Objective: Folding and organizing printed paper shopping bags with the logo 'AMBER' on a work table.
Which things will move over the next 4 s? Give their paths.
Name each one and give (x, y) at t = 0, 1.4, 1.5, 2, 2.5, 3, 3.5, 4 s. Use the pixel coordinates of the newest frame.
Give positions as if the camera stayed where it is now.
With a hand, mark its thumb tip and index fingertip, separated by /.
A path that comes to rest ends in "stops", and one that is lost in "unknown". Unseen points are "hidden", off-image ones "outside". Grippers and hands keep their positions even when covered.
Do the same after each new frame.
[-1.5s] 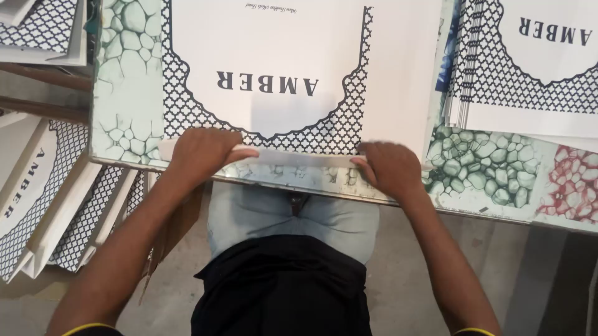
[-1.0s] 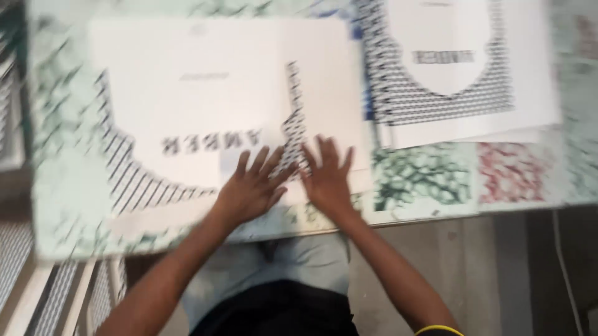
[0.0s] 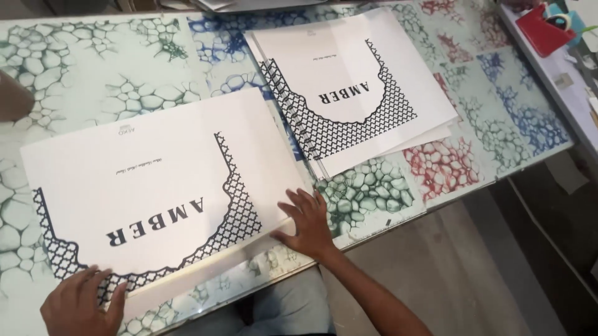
right hand: (272, 234)/(282, 201) (275, 229)/(284, 214) stops

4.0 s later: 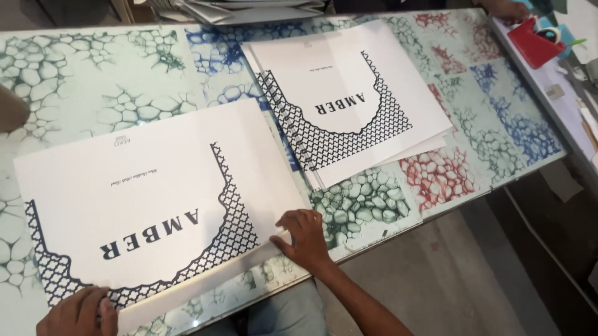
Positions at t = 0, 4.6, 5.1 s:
white AMBER paper bag with black lattice pattern: (163, 209) (152, 213) (152, 214)

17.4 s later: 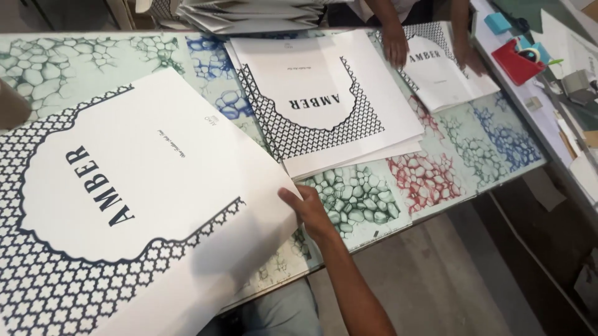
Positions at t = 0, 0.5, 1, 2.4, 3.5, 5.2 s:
white AMBER paper bag with black lattice pattern: (131, 205) (124, 186) (102, 152) (232, 115) (267, 131) (202, 143)
right hand: (279, 192)/(274, 196) (288, 191)/(265, 195) (205, 304)/(241, 193) (275, 230)/(291, 175) (365, 258)/(381, 250) (217, 259)/(212, 162)

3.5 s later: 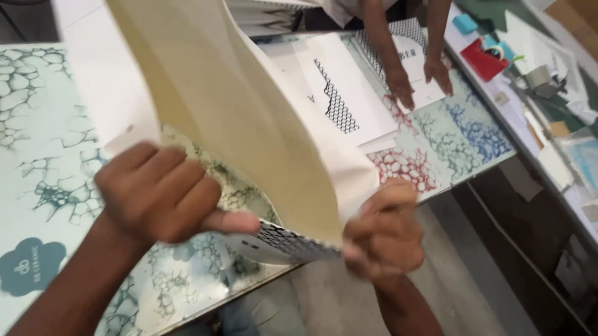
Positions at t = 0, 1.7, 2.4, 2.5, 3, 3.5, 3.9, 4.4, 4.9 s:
white AMBER paper bag with black lattice pattern: (234, 135) (166, 148) (174, 143) (170, 146) (241, 160) (248, 177) (260, 172) (177, 282) (185, 257)
left hand: (247, 232)/(190, 203) (135, 308)/(107, 288) (183, 199)/(146, 169) (186, 208)/(147, 179) (230, 303)/(201, 302) (269, 290)/(242, 269) (311, 315)/(243, 292) (54, 212)/(3, 208) (72, 169)/(40, 207)
right hand: (331, 254)/(349, 246) (188, 262)/(178, 167) (242, 260)/(270, 211) (245, 257)/(274, 222) (235, 299)/(230, 274) outside (355, 307)/(373, 265) (373, 176)/(361, 162) (254, 121)/(247, 115)

